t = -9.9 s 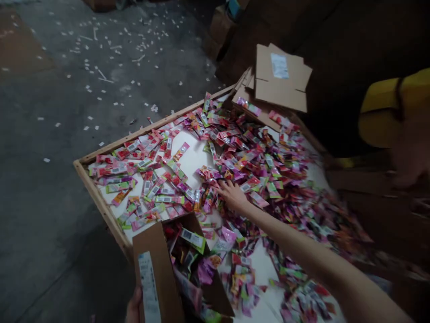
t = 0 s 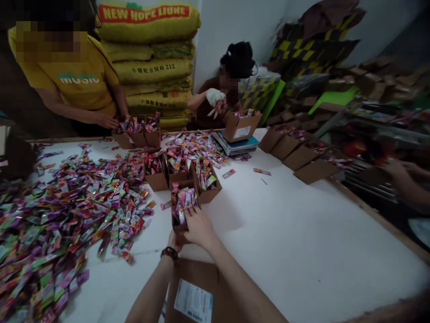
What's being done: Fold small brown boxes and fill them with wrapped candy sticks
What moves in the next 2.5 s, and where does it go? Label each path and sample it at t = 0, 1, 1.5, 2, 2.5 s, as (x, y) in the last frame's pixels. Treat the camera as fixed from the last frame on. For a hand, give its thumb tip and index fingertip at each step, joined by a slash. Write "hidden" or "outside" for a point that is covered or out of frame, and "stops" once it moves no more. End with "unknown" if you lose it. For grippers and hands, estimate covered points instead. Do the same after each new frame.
small brown cardboard box: (185, 206) (187, 189) stops
small brown cardboard box: (200, 294) (199, 302) outside outside outside
left hand: (180, 219)/(185, 222) (173, 302)/(171, 287) outside outside outside

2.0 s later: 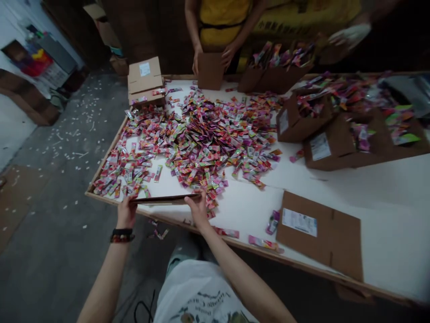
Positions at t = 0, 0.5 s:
left hand: (134, 196)/(137, 196) (150, 191)/(153, 187)
right hand: (190, 198)/(196, 188) (178, 196)/(185, 182)

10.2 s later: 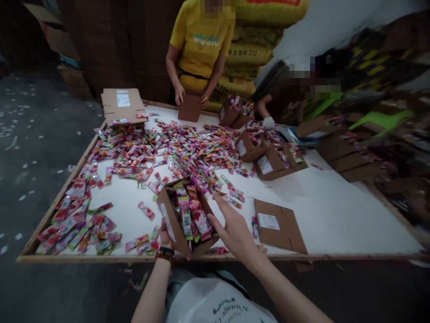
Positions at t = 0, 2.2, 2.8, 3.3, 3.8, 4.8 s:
small brown cardboard box: (187, 218) (248, 149) stops
small brown cardboard box: (279, 226) (333, 222) (289, 260) (237, 284) (230, 250) (221, 223)
left hand: (164, 219)/(175, 217) (302, 228)/(296, 221) (228, 272)/(231, 258) (189, 279)/(171, 229) (193, 243)/(187, 243) (200, 244)/(204, 222)
right hand: (209, 216)/(203, 200) (309, 215)/(311, 216) (260, 220)/(257, 208) (229, 246)/(216, 222) (222, 231)/(216, 231) (217, 242)/(205, 227)

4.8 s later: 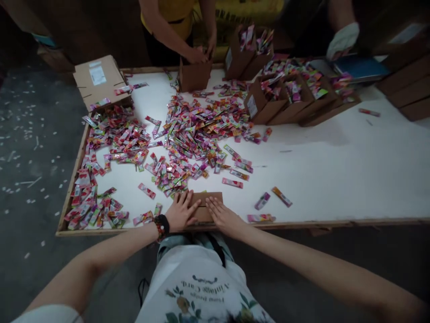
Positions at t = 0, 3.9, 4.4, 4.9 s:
purple wrapped candy sticks: hidden (144, 268) (154, 247) (152, 247)
red wrapped candy stick: hidden (185, 241) (201, 217) hidden
left hand: (196, 223)/(199, 202) (167, 273)/(169, 271) (161, 244)/(159, 247) (154, 247)/(153, 247)
right hand: (215, 220)/(201, 207) (188, 249)/(191, 246) (198, 217)/(200, 215) unknown

